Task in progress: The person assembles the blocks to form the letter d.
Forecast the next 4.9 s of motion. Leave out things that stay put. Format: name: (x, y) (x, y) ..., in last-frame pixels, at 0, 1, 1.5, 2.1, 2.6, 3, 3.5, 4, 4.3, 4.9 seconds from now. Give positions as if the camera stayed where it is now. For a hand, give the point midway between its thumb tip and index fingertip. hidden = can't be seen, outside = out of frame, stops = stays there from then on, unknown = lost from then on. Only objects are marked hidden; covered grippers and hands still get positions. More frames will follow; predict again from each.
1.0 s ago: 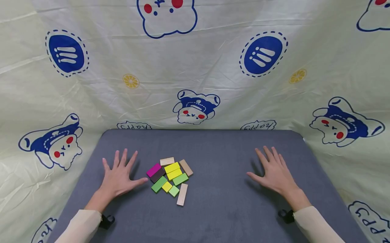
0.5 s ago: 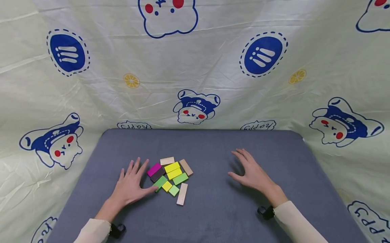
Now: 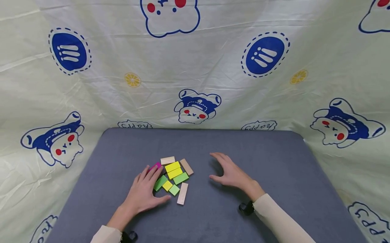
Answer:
pale wooden block: (182, 194) (182, 194) (182, 197) (182, 197) (182, 198) (188, 194) (203, 196) (214, 195) (219, 193) (225, 188)
tan wooden block: (186, 167) (186, 167) (186, 167) (186, 171) (188, 176) (198, 173) (216, 170) (225, 168) (226, 166) (228, 165)
left hand: (174, 180) (194, 193) (192, 196) (190, 195) (189, 197) (195, 193) (211, 194) (221, 194) (225, 192) (231, 187)
right hand: (216, 164) (198, 163) (194, 166) (193, 165) (194, 173) (203, 172) (221, 168) (230, 166) (231, 165) (233, 163)

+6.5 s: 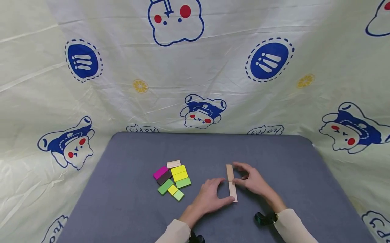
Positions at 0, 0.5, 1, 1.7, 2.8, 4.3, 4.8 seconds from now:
thick pale wooden block: (174, 164) (174, 164) (174, 164) (175, 163) (189, 161) (213, 156) (222, 153)
left hand: (236, 186) (221, 176) (198, 170) (185, 166) (198, 158) (220, 155) (228, 152)
right hand: (238, 171) (236, 179) stops

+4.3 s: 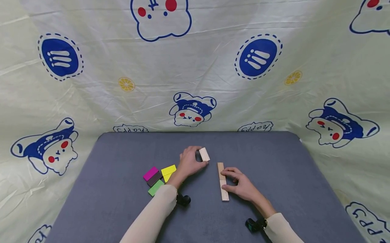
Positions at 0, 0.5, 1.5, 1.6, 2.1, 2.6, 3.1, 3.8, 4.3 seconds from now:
thick pale wooden block: (204, 155) (213, 151) (219, 154) stops
thick yellow block: (169, 170) (169, 170) (169, 170) (169, 170) (169, 170) (169, 170) (169, 170) (164, 171) (185, 168)
left hand: (211, 153) (219, 150) (225, 152) (225, 153) (224, 154) (224, 154) (219, 158) (196, 164) (209, 167)

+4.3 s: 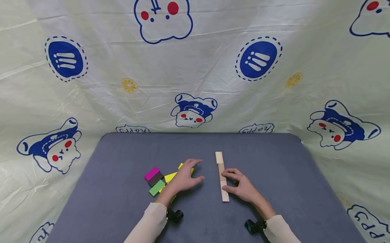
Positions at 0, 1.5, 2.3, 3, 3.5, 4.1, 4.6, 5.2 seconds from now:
thick yellow block: (186, 168) (192, 171) (202, 163) (211, 154) (215, 149) (216, 145) stops
left hand: (209, 167) (200, 170) (209, 161) (218, 153) (222, 148) (223, 143) stops

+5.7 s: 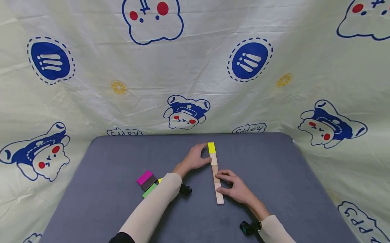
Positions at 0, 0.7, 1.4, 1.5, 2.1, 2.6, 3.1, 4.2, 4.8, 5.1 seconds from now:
yellow rectangular block: (160, 180) (160, 180) (160, 180) (160, 180) (167, 180) (167, 176) (167, 176) (193, 165) (202, 165) (204, 165)
left hand: (216, 150) (204, 171) (180, 178) (177, 179) (173, 176) (175, 172) (177, 174) (202, 163) (210, 163) (212, 163)

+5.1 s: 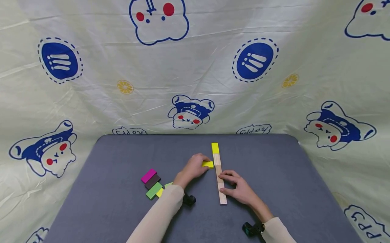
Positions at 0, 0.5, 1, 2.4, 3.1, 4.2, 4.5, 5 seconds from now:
left hand: (216, 163) (217, 164) (218, 164) (218, 164) (210, 164) (185, 181) stops

